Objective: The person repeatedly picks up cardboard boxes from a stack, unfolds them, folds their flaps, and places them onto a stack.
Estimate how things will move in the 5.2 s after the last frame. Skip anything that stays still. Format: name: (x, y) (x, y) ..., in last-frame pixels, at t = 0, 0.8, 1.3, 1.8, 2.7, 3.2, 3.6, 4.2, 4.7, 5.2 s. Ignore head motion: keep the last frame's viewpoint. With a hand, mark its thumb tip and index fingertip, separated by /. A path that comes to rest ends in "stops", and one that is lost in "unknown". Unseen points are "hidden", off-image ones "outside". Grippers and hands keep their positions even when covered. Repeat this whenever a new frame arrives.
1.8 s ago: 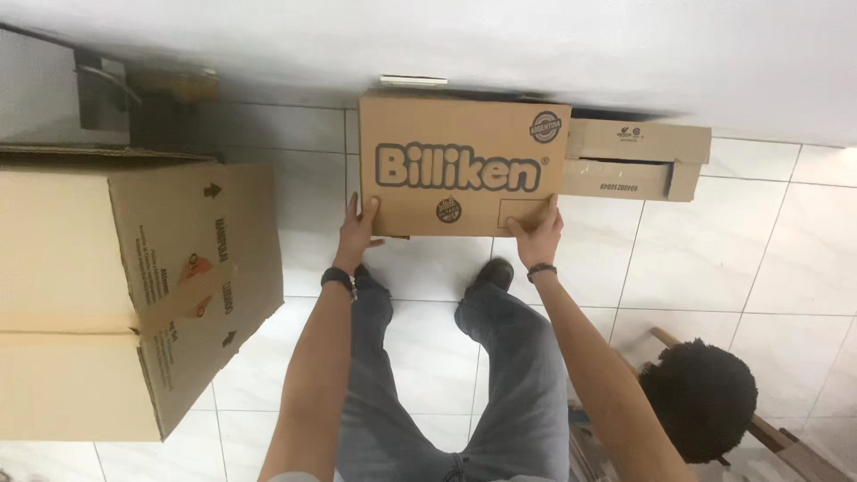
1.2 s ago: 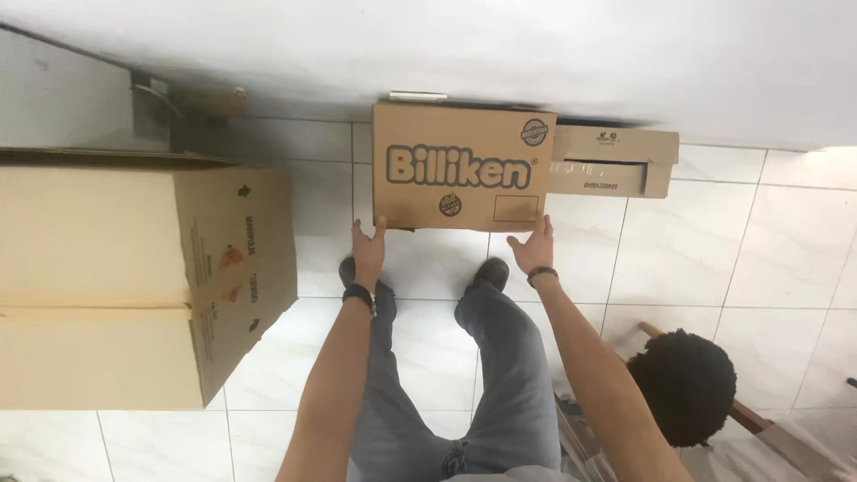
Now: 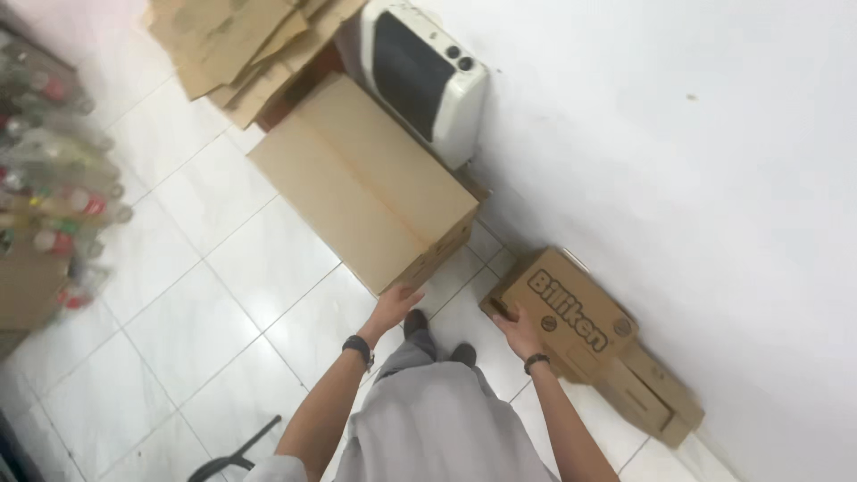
small cardboard box with green Dia print: (228, 29) (228, 29) (228, 29) (228, 29) outside outside (236, 44) (249, 62) (305, 113) (293, 117)
left hand: (422, 290)/(411, 282) (248, 230)/(256, 234) (227, 135)/(238, 141) (211, 79)/(219, 91) (156, 4)/(160, 1) outside outside/(218, 10) (243, 35)/(254, 36) (256, 86)/(268, 79) (254, 107)/(261, 102)
right hand: (492, 315)/(517, 303) (335, 204)/(360, 193) (309, 171)/(334, 167) (270, 94)/(295, 95) (255, 41)/(282, 29) (226, 55)/(221, 32) (295, 95)/(297, 89) (297, 128)/(300, 120) (387, 137)/(396, 137) (270, 166)/(325, 143)

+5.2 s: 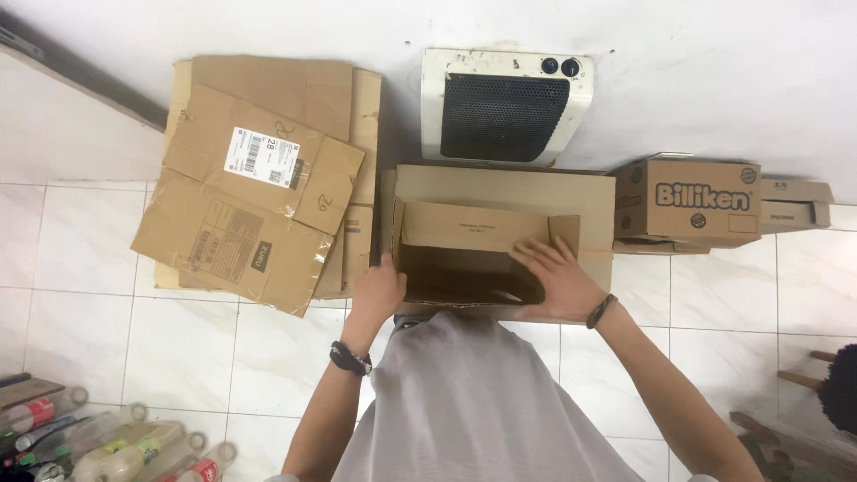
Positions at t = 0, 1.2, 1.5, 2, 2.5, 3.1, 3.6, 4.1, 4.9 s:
small cardboard box with green Dia print: (485, 257) (475, 263) (476, 260) (485, 234) (480, 261) (463, 280) (459, 272) (461, 270) (485, 220)
left hand: (399, 275)/(387, 265) (488, 226)/(471, 205) (496, 216)/(473, 202) (445, 259)/(422, 216) (507, 327)/(489, 331) (496, 297)/(508, 259) (495, 241)/(489, 233) (500, 270)/(495, 261) (360, 216)/(381, 205)
right hand: (505, 318)/(508, 252) (546, 236)/(548, 225) (485, 290)/(499, 267) (529, 262)/(550, 256) (498, 271)/(535, 244) (516, 273)/(526, 262) (511, 279)/(523, 256) (545, 286)/(538, 274) (600, 251)/(568, 233)

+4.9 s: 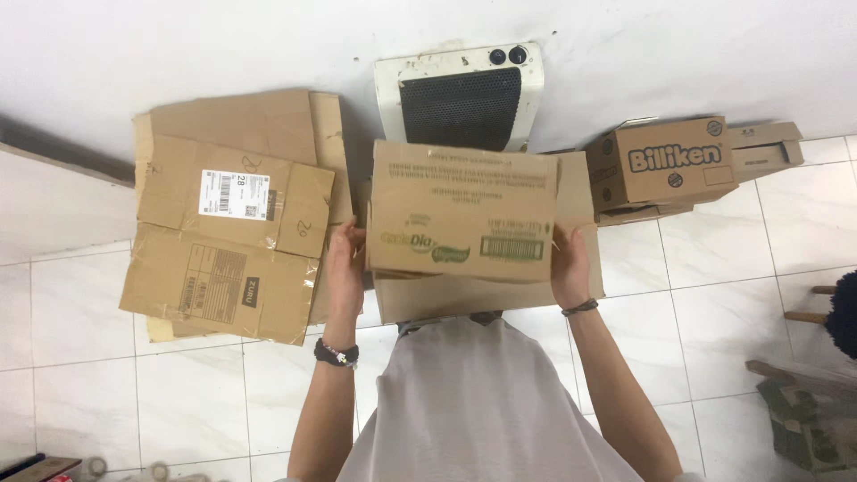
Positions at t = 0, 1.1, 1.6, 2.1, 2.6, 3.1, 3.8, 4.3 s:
small cardboard box with green Dia print: (462, 214) (459, 268) (456, 271) (458, 273) (463, 270) (463, 269) (459, 270) (435, 247)
left hand: (336, 232)/(356, 218) (408, 269)/(386, 270) (432, 262)/(377, 256) (388, 254)/(378, 260) (416, 263)/(402, 242) (472, 269)/(463, 229) (471, 236)/(450, 238) (413, 277)/(387, 255)
right hand: (577, 224)/(546, 213) (468, 295)/(477, 248) (485, 259)/(485, 240) (494, 228)/(490, 221) (491, 292)/(469, 264) (509, 236)/(515, 215) (475, 319)/(479, 278) (478, 285)/(493, 287)

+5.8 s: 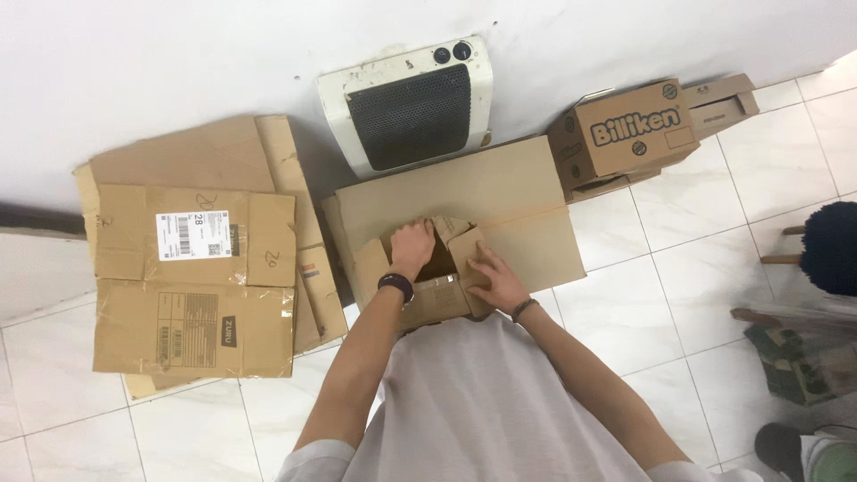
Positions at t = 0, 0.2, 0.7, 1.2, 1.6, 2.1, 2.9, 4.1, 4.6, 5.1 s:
small cardboard box with green Dia print: (426, 273) (424, 271) (423, 277) (423, 271) (440, 261) (562, 261) (694, 217) (741, 115) (708, 96) (714, 98)
left hand: (428, 221)/(423, 231) (424, 217)/(419, 229) (459, 284)/(449, 248) (373, 278)/(356, 276) (390, 265)/(376, 253) (539, 256)/(510, 238) (667, 209)/(644, 198) (721, 123)/(698, 123) (693, 109)/(675, 99) (700, 156)/(674, 148)
right hand: (465, 289)/(464, 259) (467, 292)/(467, 272) (472, 307)/(488, 245) (469, 249)/(481, 251) (498, 244)/(514, 249) (626, 262)/(626, 270) (773, 210)/(772, 215) (798, 91)/(793, 92) (752, 94)/(750, 82) (778, 114)/(773, 102)

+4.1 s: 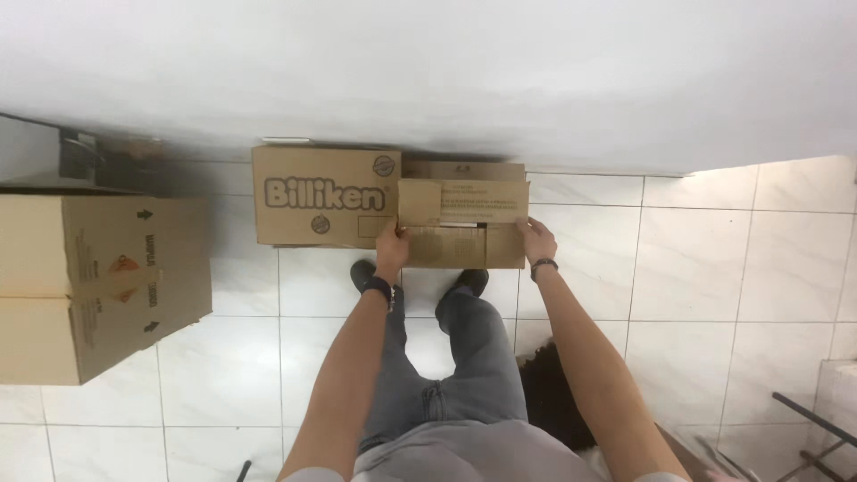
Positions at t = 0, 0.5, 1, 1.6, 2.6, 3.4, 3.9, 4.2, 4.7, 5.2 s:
small cardboard box with green Dia print: (462, 222) (460, 178) (467, 183) stops
left hand: (408, 230)/(396, 218) (417, 194)/(407, 172) (408, 253)/(391, 232) (328, 369)/(325, 369) outside outside outside outside outside outside
right hand: (519, 221)/(529, 217) (497, 198)/(513, 179) (498, 238)/(515, 217) (437, 327)/(447, 297) (115, 453)/(139, 403) outside outside outside outside outside

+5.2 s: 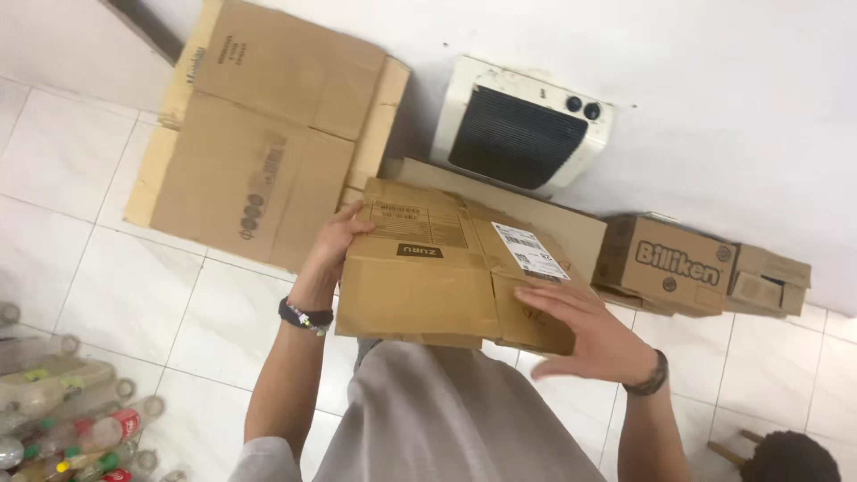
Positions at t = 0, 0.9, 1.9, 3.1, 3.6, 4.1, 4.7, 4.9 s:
Zuru cardboard box with white shipping label: (455, 268) (484, 290) (536, 302) (486, 278) (518, 288) (509, 273) (504, 277) (500, 272)
left hand: (378, 222)/(362, 199) (411, 240)/(400, 213) (399, 279)/(407, 241) (408, 206)/(406, 197) (477, 313)/(471, 289) (441, 326)/(453, 311) (434, 242)/(433, 267) (421, 231)/(426, 266)
right hand: (531, 382)/(518, 293) (505, 358)/(495, 293) (589, 223)/(589, 241) (541, 210)/(541, 210) (566, 229)/(573, 243) (591, 244)/(594, 231) (575, 267)/(580, 270) (547, 280)/(545, 284)

